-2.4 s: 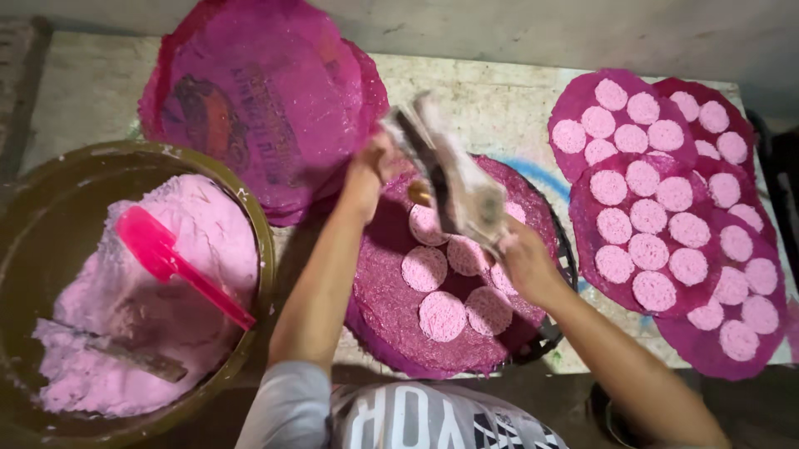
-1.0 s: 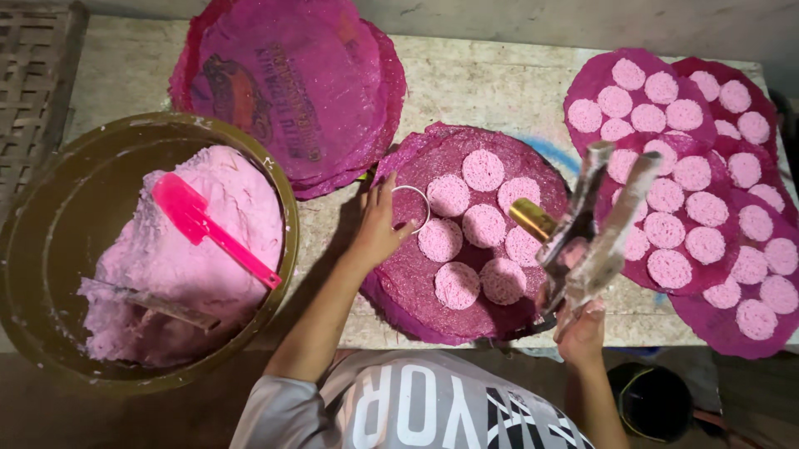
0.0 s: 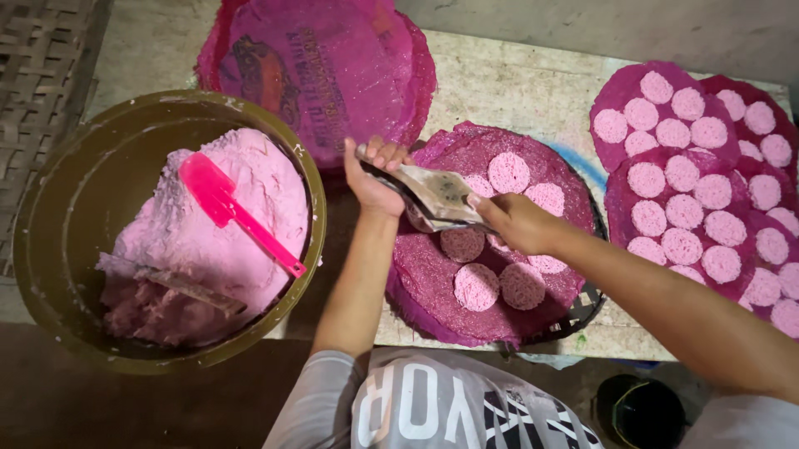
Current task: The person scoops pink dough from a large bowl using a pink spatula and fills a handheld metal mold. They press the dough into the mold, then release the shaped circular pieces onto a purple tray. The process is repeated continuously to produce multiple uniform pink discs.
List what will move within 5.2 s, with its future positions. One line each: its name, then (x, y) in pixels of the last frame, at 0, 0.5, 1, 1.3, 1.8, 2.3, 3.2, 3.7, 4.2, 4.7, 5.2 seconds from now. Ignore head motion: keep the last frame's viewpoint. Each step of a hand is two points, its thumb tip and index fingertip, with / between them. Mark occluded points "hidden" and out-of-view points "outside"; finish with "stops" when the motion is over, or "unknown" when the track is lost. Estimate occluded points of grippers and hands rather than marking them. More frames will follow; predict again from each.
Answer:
metal dough press with brass nozzle: (437, 200) (430, 179) (443, 180) (447, 171) (492, 165) (569, 231) (590, 245) (596, 247) (615, 247) (603, 254) (381, 428)
small white ring mold: (429, 211) (429, 213) (429, 213) (429, 213) (429, 213) (424, 207) (424, 209) (425, 210) (419, 241) (424, 271) (428, 248)
left hand: (347, 139)/(370, 160) (340, 114)/(366, 139) (360, 113)/(384, 135) (364, 101)/(391, 122) (420, 219)/(426, 182) (409, 258)/(430, 239) (409, 235)/(426, 207) (428, 243)/(427, 177) (425, 273)/(414, 198) (436, 302)/(422, 226) (435, 391)/(436, 338)
right hand: (476, 202)/(487, 228) (465, 193)/(472, 210) (482, 186)/(489, 214) (485, 181)/(488, 201) (527, 198)/(510, 224) (589, 278)/(551, 268) (605, 296)/(560, 297) (606, 299)/(563, 296) (619, 299)/(574, 295) (598, 305)/(566, 297) (593, 254)/(602, 218)

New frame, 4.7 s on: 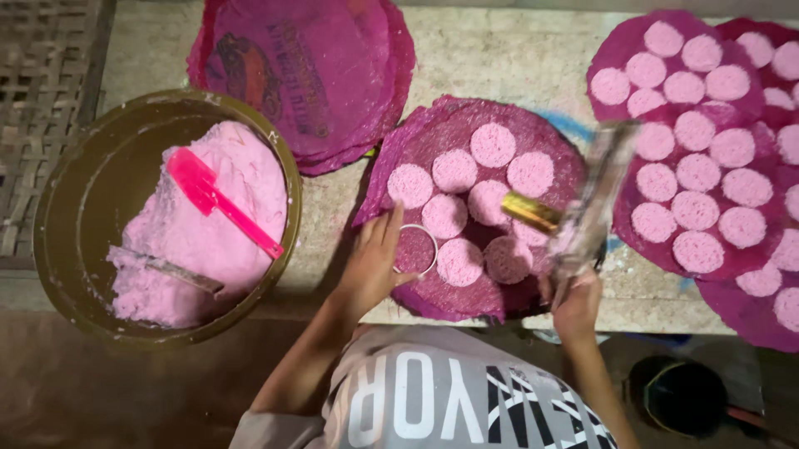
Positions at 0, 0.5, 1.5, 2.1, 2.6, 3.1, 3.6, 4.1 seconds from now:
metal dough press with brass nozzle: (584, 218) (355, 390) (333, 333) (348, 403) outside (19, 339) (3, 307) outside
small white ring mold: (411, 251) (414, 227) stops
flat metal dough knife: (175, 272) (175, 272) (175, 272) (175, 272) (175, 272) (163, 278) (154, 283) (171, 287)
round magenta mesh sheet with pink discs: (481, 212) (481, 212) (476, 194) (498, 197) stops
black round tray stacked with magenta mesh sheets: (477, 215) (477, 215) (472, 200) (491, 206) stops
left hand: (420, 277)/(399, 200) (407, 352)/(410, 303) (422, 296)/(433, 261) (350, 369)/(374, 334) (194, 428)/(215, 401) (17, 396)/(58, 366) (26, 310)/(0, 293) (13, 314)/outside
right hand: (581, 269)/(551, 266) (568, 215)/(577, 180) (596, 194)/(596, 188) (401, 411)/(387, 339) outside (93, 244)/(40, 234) (145, 299)/(135, 284) (159, 298)/(152, 293)

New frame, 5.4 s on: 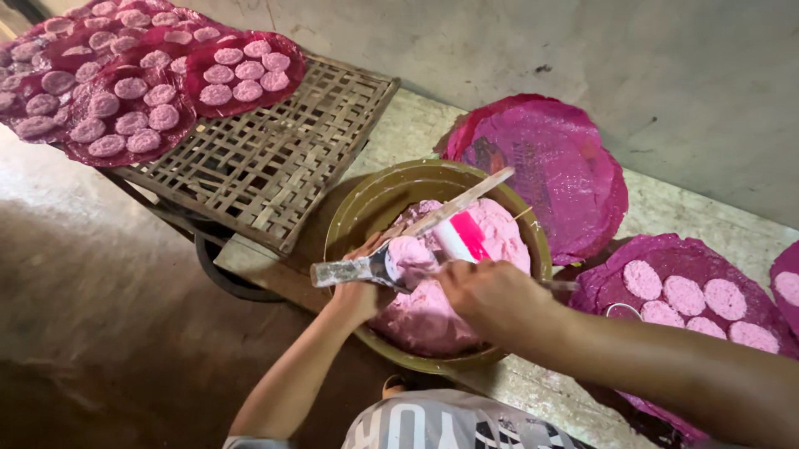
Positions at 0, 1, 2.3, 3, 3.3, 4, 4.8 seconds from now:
metal dough press with brass nozzle: (397, 256) (378, 253) (364, 234) (386, 257) (375, 261) (362, 209) (340, 247)
flat metal dough knife: (512, 279) (481, 275) (479, 256) (515, 271) (501, 277) (436, 260) (485, 192)
left hand: (407, 278)/(403, 235) (394, 265)/(381, 227) (364, 221)/(345, 187) (383, 250)/(384, 227) (375, 271)/(373, 245) (372, 234)/(361, 204) (340, 284)/(348, 266)
right hand: (461, 284)/(450, 262) (441, 281)/(424, 252) (475, 258)/(452, 243) (481, 284)/(457, 254) (451, 295)/(431, 265) (447, 279)/(433, 259) (513, 214)/(500, 191)

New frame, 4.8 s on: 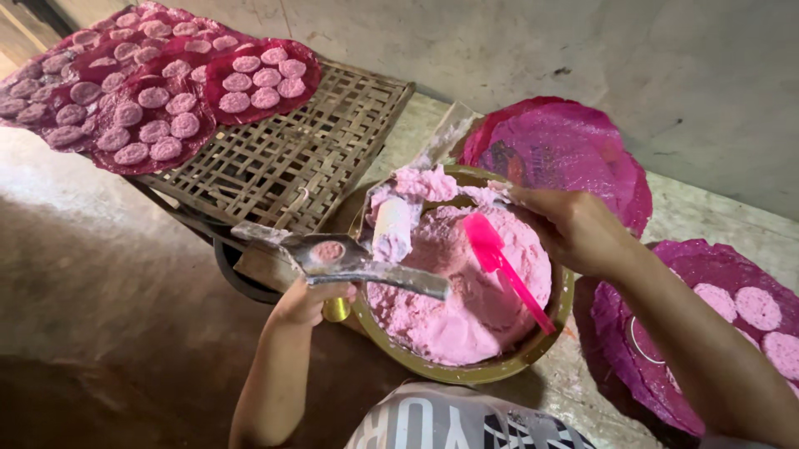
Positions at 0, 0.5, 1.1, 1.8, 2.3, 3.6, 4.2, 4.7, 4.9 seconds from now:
metal dough press with brass nozzle: (352, 249) (337, 229) (753, 432) outside (772, 300) (733, 296) (720, 276) outside outside
small white ring mold: (647, 339) (647, 339) (647, 339) (647, 339) (647, 339) (647, 339) (647, 339) (643, 315) (653, 299)
flat metal dough knife: (499, 196) (463, 232) (429, 265) stops
left hand: (352, 287)/(360, 269) (353, 273)/(359, 252) outside/(670, 407) outside (652, 225)/(675, 225) (630, 217)/(651, 224) (643, 194)/(669, 204) (652, 344)/(656, 277) (663, 337)/(652, 265)
right hand: (527, 220)/(515, 196) (477, 280)/(474, 242) outside outside outside/(765, 366) (760, 318)/(739, 354) (739, 309)/(706, 312) outside outside/(798, 320)

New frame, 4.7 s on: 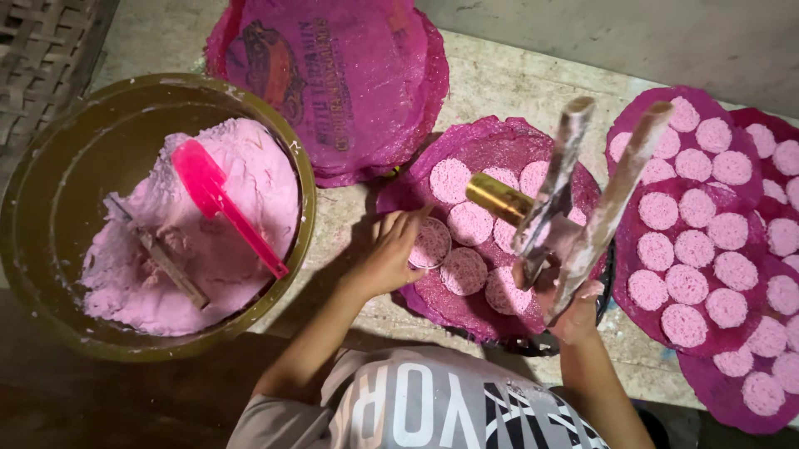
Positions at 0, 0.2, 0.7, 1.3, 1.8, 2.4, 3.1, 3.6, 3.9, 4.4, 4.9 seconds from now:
metal dough press with brass nozzle: (572, 224) (583, 203) (368, 114) (368, 87) (368, 87) (368, 87) (368, 87) (368, 87) (363, 112) (524, 142) (530, 236)
small white ring mold: (426, 242) (425, 227) (369, 288) (358, 273) (358, 273) (358, 273) (358, 273) (358, 273) (354, 289) (460, 245) (467, 231)
round magenta mesh sheet with pink discs: (503, 234) (503, 234) (503, 234) (486, 211) (490, 205) (661, 262) (680, 286) (673, 320) stops
left hand: (428, 275)/(425, 203) (428, 270)/(411, 195) (383, 312)/(362, 257) (406, 206)/(402, 184) (425, 187)/(419, 179) (633, 182)/(629, 177) (607, 150)/(615, 143) (337, 276)/(316, 252) (333, 286)/(321, 284) (443, 238)/(434, 229) (431, 133)/(470, 151)
right hand: (601, 291)/(543, 234) (584, 250)/(543, 231) (370, 152)/(413, 93) (596, 224)/(606, 213) (598, 204)/(608, 200) outside (756, 345)/(781, 344) (477, 227)/(480, 196) (384, 140)/(399, 108) (536, 204)/(511, 197) (565, 238)/(545, 286)

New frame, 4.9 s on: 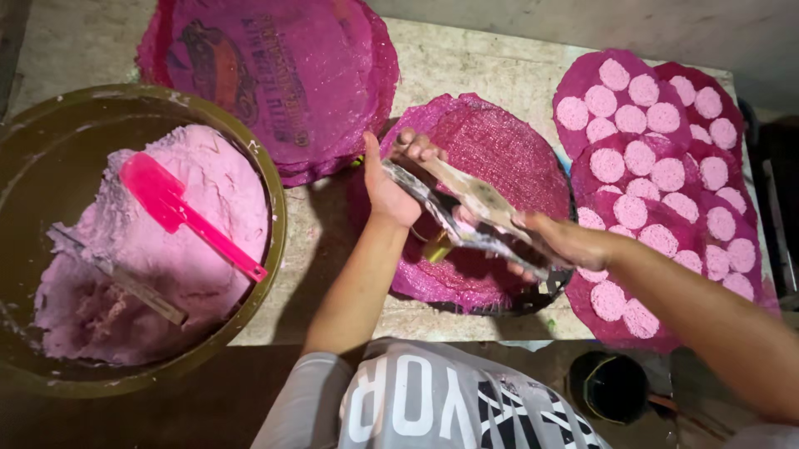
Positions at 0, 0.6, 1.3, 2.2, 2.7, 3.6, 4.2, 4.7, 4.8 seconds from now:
metal dough press with brass nozzle: (472, 215) (439, 202) (430, 201) (451, 177) (525, 189) (582, 236) (584, 242) (548, 252) (543, 251)
small white ring mold: (431, 221) (431, 221) (431, 221) (431, 221) (428, 224) (426, 232) (471, 193) (481, 198) (481, 198)
left hand: (363, 130)/(405, 141) (357, 146)/(374, 162) (353, 134)/(368, 155) (387, 153)/(417, 159) (410, 247)/(424, 216) (427, 259)/(420, 194) (500, 240)/(502, 164) (553, 321)/(587, 284) (541, 327)/(577, 296)
right hand: (514, 211)/(507, 261) (482, 207)/(494, 235) (473, 205)/(486, 239) (493, 193)/(500, 220) (550, 221)/(514, 238) (587, 281)/(543, 279) (581, 269)/(538, 286) (541, 277)/(521, 322) (537, 275)/(516, 324)

